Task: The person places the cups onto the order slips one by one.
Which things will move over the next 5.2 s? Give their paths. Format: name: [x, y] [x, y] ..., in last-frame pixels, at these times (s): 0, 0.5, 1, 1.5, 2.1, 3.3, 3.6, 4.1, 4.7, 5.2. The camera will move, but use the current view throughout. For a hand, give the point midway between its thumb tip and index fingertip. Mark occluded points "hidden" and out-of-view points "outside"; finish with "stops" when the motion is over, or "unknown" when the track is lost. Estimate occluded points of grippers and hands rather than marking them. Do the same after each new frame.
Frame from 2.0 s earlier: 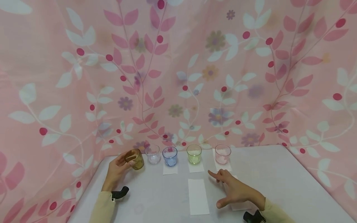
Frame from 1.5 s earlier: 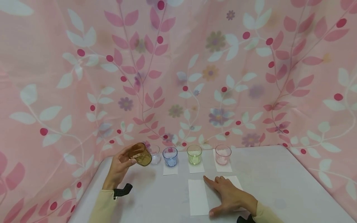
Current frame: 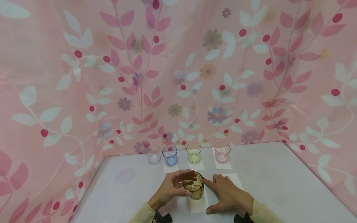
amber glass cup: [194, 185] [197, 190] stops
left hand: [191, 182] [196, 188] [196, 189] [196, 189] [196, 189] [139, 157] [140, 158] [141, 157] [146, 153] [152, 150]
right hand: [202, 195] [202, 196] [203, 196] [203, 196] [202, 196] [224, 183] [237, 185] [239, 187] [239, 191] [239, 191]

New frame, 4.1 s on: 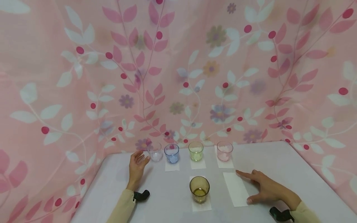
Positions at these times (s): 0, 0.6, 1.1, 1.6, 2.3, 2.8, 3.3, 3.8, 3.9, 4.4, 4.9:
clear glass cup: [155, 152] [155, 152] [154, 152] [149, 151] [151, 139] [188, 146] [210, 155] [229, 163] [233, 164] [241, 174] [239, 179]
left hand: [143, 155] [148, 151] [154, 149] [148, 147] [153, 138] [187, 144] [210, 152] [230, 159] [233, 161] [242, 172] [241, 178]
right hand: [241, 187] [241, 190] [241, 190] [241, 190] [241, 191] [241, 191] [241, 191] [242, 192] [244, 192] stops

